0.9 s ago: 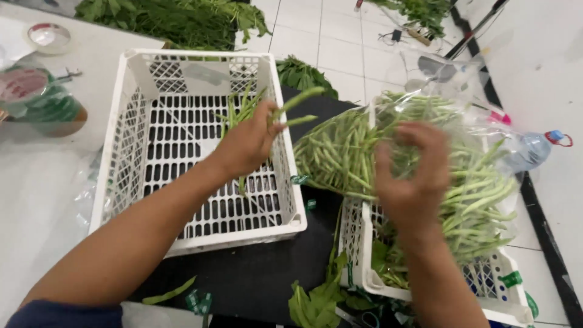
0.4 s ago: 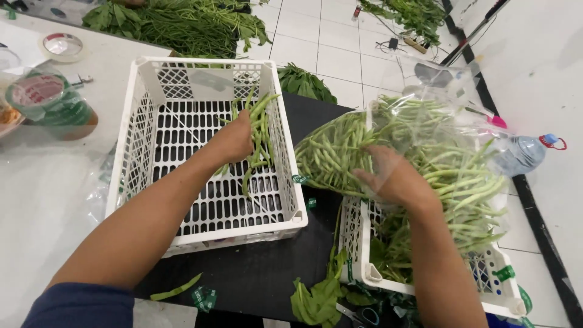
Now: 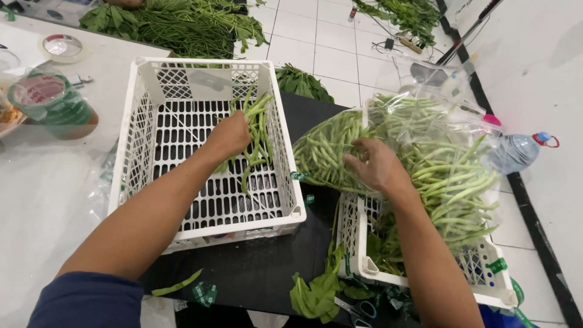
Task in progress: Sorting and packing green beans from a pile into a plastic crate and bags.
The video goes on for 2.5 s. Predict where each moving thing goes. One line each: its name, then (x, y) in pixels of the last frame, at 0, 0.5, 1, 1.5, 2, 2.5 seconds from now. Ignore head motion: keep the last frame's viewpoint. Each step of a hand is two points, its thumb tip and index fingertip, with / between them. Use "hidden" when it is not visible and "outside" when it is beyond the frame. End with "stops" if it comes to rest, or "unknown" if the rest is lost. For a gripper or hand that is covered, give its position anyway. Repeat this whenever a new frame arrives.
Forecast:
small bunch of green beans: (252, 117) (246, 114) (248, 127) (250, 129) (249, 134) (254, 132)
handful of green beans: (363, 148) (362, 145) (362, 149) (354, 149) (360, 146) (376, 139)
left hand: (248, 125)/(245, 129) (239, 119)/(226, 109) (245, 147)/(237, 135) (249, 153)/(242, 158) (260, 142)/(246, 158) (269, 152)/(256, 159)
right hand: (346, 158)/(354, 145) (343, 155)/(358, 154) (337, 162)/(352, 158) (329, 163)/(352, 156) (339, 158)/(350, 152) (356, 146)/(359, 141)

